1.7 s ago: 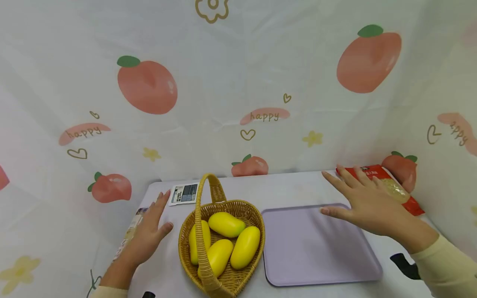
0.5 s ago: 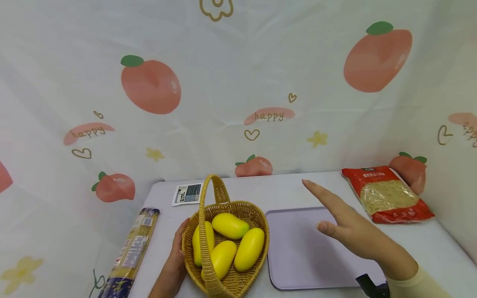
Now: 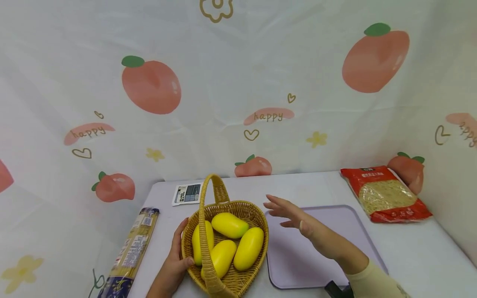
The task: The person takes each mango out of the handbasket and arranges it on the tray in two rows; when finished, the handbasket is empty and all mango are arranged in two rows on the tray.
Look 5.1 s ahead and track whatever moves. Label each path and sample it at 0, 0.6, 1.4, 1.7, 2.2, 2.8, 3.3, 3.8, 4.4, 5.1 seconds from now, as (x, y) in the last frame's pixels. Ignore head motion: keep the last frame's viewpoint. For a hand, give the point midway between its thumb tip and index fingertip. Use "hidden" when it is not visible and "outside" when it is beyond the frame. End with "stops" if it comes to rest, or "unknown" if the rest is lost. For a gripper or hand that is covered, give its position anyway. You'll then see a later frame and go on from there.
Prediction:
yellow mango: (249, 249) (249, 249) (237, 267) (236, 268) (237, 264) (238, 239) (248, 228) (272, 219) (299, 214) (298, 219)
right hand: (280, 208) (233, 225) (229, 267) (235, 272) (236, 270) (236, 245) (243, 231) (268, 221) (296, 211) (297, 218)

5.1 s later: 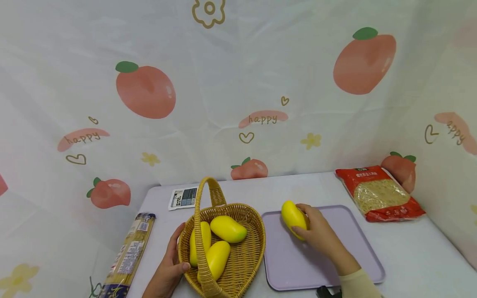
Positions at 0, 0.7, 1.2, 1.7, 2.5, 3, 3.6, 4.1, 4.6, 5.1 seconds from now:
right hand: (294, 219) (293, 220) (292, 221) (293, 218) (300, 202) (296, 204) (262, 222) (228, 227) (208, 243) (208, 274)

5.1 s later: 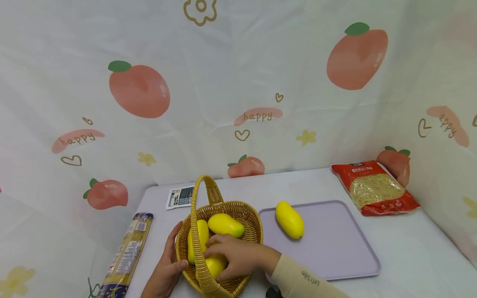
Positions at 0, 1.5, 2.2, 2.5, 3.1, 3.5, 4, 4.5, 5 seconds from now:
yellow mango: (214, 262) (211, 257) (223, 246) (235, 242) (259, 242) (278, 226) (307, 204) (319, 204) (318, 210)
right hand: (206, 272) (206, 260) (219, 247) (231, 243) (256, 244) (275, 228) (305, 205) (317, 204) (321, 212)

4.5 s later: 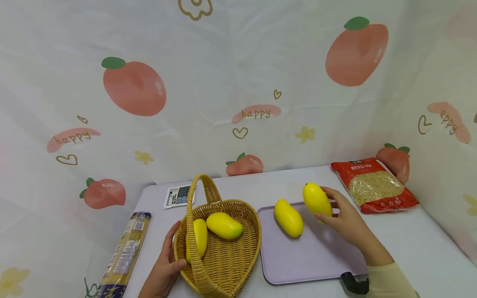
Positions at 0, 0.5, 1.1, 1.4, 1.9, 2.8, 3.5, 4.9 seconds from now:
yellow mango: (317, 202) (317, 208) (318, 209) stops
right hand: (316, 203) (320, 210) (320, 212) (320, 210) (320, 204) (335, 188) (290, 210) (220, 211)

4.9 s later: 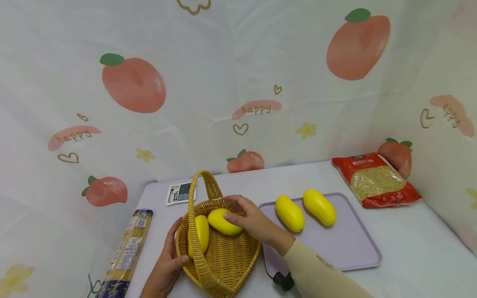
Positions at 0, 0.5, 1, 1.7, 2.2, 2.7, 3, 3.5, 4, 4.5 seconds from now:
yellow mango with green tip: (226, 222) (224, 221) (221, 222) (215, 222) (230, 227) (247, 237) (260, 243) (281, 242) (292, 249) (297, 250)
right hand: (221, 208) (216, 221) (218, 224) (212, 222) (225, 226) (244, 237) (256, 242) (277, 241) (288, 249) (292, 250)

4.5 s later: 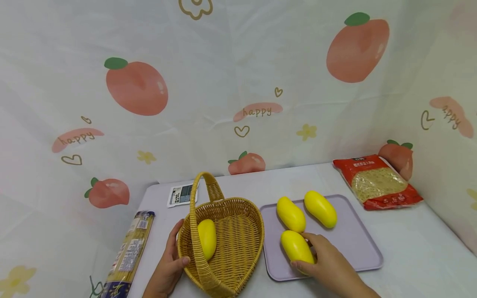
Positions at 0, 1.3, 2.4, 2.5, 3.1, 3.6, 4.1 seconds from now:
right hand: (293, 252) (299, 235) (315, 197) (308, 199) (253, 220) (222, 221) (205, 223)

